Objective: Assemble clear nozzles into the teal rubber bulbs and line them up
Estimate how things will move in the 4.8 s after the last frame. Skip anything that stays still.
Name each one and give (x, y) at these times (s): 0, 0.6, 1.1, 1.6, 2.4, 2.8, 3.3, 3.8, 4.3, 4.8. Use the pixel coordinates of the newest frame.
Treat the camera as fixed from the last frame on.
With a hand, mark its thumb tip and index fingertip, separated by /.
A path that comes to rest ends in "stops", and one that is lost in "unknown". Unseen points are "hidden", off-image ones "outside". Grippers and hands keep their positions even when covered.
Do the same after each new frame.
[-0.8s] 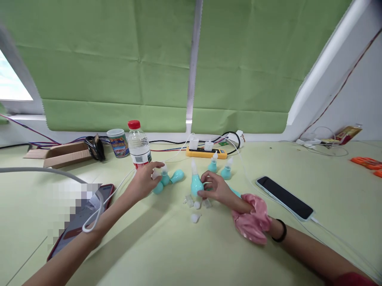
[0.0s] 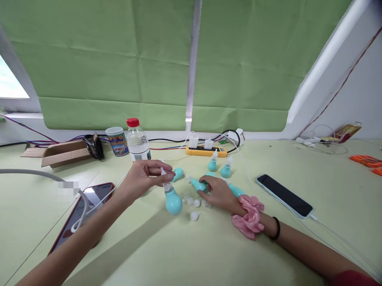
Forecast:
teal rubber bulb: (141, 190) (141, 190) (141, 190) (141, 190) (156, 189) (157, 191) (150, 182) (154, 180) stops
teal rubber bulb: (173, 201) (187, 204) (197, 197) (202, 191) (201, 195) (201, 194) (246, 146) (201, 162) (197, 169) (197, 169)
left hand: (174, 176)/(174, 170) (175, 171)/(176, 167) (183, 180)/(182, 176) (147, 167)/(156, 161) (155, 170)/(155, 166) (163, 174)/(159, 171) (157, 169)/(154, 167) (177, 185)/(179, 182) (185, 200)/(189, 196) (184, 199)/(189, 198)
right hand: (201, 191)/(200, 184) (200, 204)/(195, 190) (202, 194)/(196, 192) (197, 188)/(200, 194) (195, 194)/(196, 197) (196, 191)/(197, 195) (246, 143)/(247, 141) (199, 158)/(201, 152) (199, 164)/(201, 148) (209, 196)/(205, 188)

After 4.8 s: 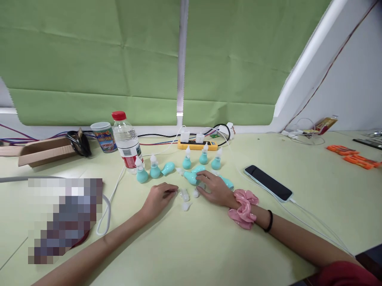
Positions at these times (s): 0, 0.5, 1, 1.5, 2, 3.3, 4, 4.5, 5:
teal rubber bulb: (168, 168) (168, 168) (168, 168) (168, 168) (168, 168) (177, 162) (174, 166) stops
teal rubber bulb: (190, 177) (192, 177) (193, 177) (190, 179) (190, 179) (190, 179) (199, 175) (209, 175) (203, 197)
teal rubber bulb: (198, 169) (198, 169) (198, 169) (198, 169) (201, 164) (206, 170) stops
clear nozzle tip: (186, 206) (186, 206) (176, 198) (176, 195) (175, 196) (174, 195) (174, 195) hidden hidden
left hand: (174, 191)/(179, 191) (176, 194)/(179, 192) (174, 201)/(173, 200) (174, 200)/(177, 194) (168, 198)/(180, 191) (179, 166)/(177, 160) (180, 181)/(181, 169) (197, 176)/(193, 177) (182, 201)/(184, 194)
right hand: (199, 187)/(194, 180) (199, 184)/(196, 176) (199, 185)/(197, 177) (201, 177)/(195, 171) (203, 169)/(198, 161) (195, 180)/(193, 170) (200, 179)/(194, 172) (201, 180)/(197, 175) (194, 201)/(191, 192)

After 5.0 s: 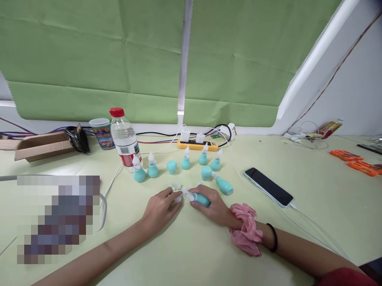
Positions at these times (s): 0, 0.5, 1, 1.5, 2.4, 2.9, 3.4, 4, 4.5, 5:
teal rubber bulb: (201, 199) (199, 201) (212, 183) (203, 188) (202, 197) (204, 202) (204, 202) (207, 211) (190, 172) (191, 176)
clear nozzle tip: hidden (181, 203) (180, 203) (179, 202) (177, 198) (181, 204) (181, 205) (182, 208) (191, 158) (195, 164)
left hand: (179, 202)/(181, 196) (181, 205)/(185, 200) (181, 204)/(182, 201) (182, 205)/(181, 201) (180, 203)/(178, 198) (185, 208)/(183, 205) (187, 211)/(185, 208) (188, 214)/(190, 208) (158, 163)/(159, 154) (151, 160)/(156, 162)
right hand: (192, 204)/(189, 194) (197, 213)/(194, 201) (204, 190)/(198, 192) (200, 194)/(200, 198) (197, 199)/(188, 195) (197, 209)/(188, 201) (195, 213)/(188, 205) (195, 212)/(192, 219) (189, 167)/(190, 165) (188, 164)/(192, 150)

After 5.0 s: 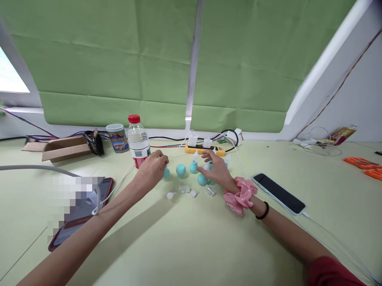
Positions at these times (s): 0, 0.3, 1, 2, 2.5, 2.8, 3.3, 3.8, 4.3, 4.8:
teal rubber bulb: hidden hidden (151, 177) (154, 182) (187, 151) (191, 151) (187, 152) (158, 171) (155, 179) (158, 177)
teal rubber bulb: (166, 172) (191, 186) (184, 207) (197, 185) (203, 182) (205, 179) (202, 183) (202, 174) (191, 172) (192, 177)
left hand: (165, 162)/(169, 164) (181, 170)/(180, 169) (152, 167)/(156, 166) (157, 171)/(158, 168) (167, 158)/(161, 159) (171, 162)/(173, 156) (171, 165)/(179, 153) (161, 164)/(164, 157) (159, 164)/(161, 160) (160, 160)/(161, 159)
right hand: (198, 167)/(202, 154) (195, 189)/(197, 161) (174, 213)/(177, 209) (187, 187)/(191, 184) (194, 180)/(197, 179) (195, 177)/(194, 164) (194, 184)/(197, 180) (196, 175)/(205, 171) (195, 172)/(197, 153) (194, 175)/(188, 163)

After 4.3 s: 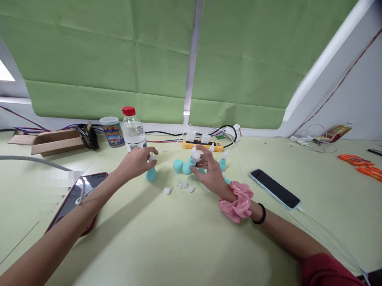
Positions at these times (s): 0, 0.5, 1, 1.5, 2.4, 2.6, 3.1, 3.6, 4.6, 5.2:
teal rubber bulb: (209, 159) (209, 159) (209, 159) (210, 159) (176, 153) (175, 153) (169, 170) (163, 182) stops
clear nozzle tip: (211, 148) (211, 148) (211, 148) (215, 148) (187, 178) (186, 179) (188, 177) (191, 188) (194, 190) (193, 185)
left hand: (156, 159)/(157, 155) (156, 155)/(157, 154) (158, 151)/(159, 148) (178, 170)/(178, 170) (177, 155)/(171, 142) (177, 159)/(170, 145) (176, 179)/(182, 165) (172, 193)/(173, 186) (164, 195)/(174, 181) (166, 193)/(175, 180)
right hand: (193, 168)/(195, 148) (191, 171)/(185, 158) (209, 152)/(211, 136) (214, 150)/(215, 144) (192, 173)/(190, 170) (192, 176)/(191, 174) (189, 185)/(189, 175) (194, 192)/(189, 185) (202, 195)/(197, 184) (199, 188)/(193, 179)

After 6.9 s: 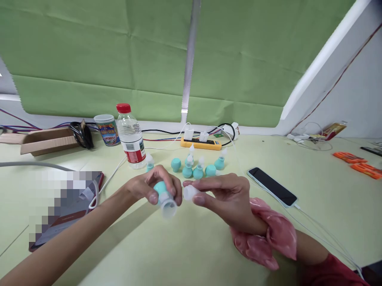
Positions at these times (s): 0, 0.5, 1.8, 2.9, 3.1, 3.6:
teal rubber bulb: (162, 191) (166, 191) (168, 167) (210, 155) stops
teal rubber bulb: (220, 163) (220, 163) (220, 163) (220, 163) (220, 163) (229, 152)
clear nozzle tip: (190, 192) (185, 199) (193, 170) (210, 145) stops
left hand: (156, 204)/(173, 194) (161, 202)/(174, 194) (182, 172)/(181, 166) (179, 163)/(186, 158) (177, 162)/(184, 159) (193, 186)/(200, 176)
right hand: (191, 203)/(192, 188) (189, 211)/(187, 197) (196, 175)/(194, 167) (206, 142)/(209, 142) (212, 138)/(214, 134) (227, 142)/(231, 146)

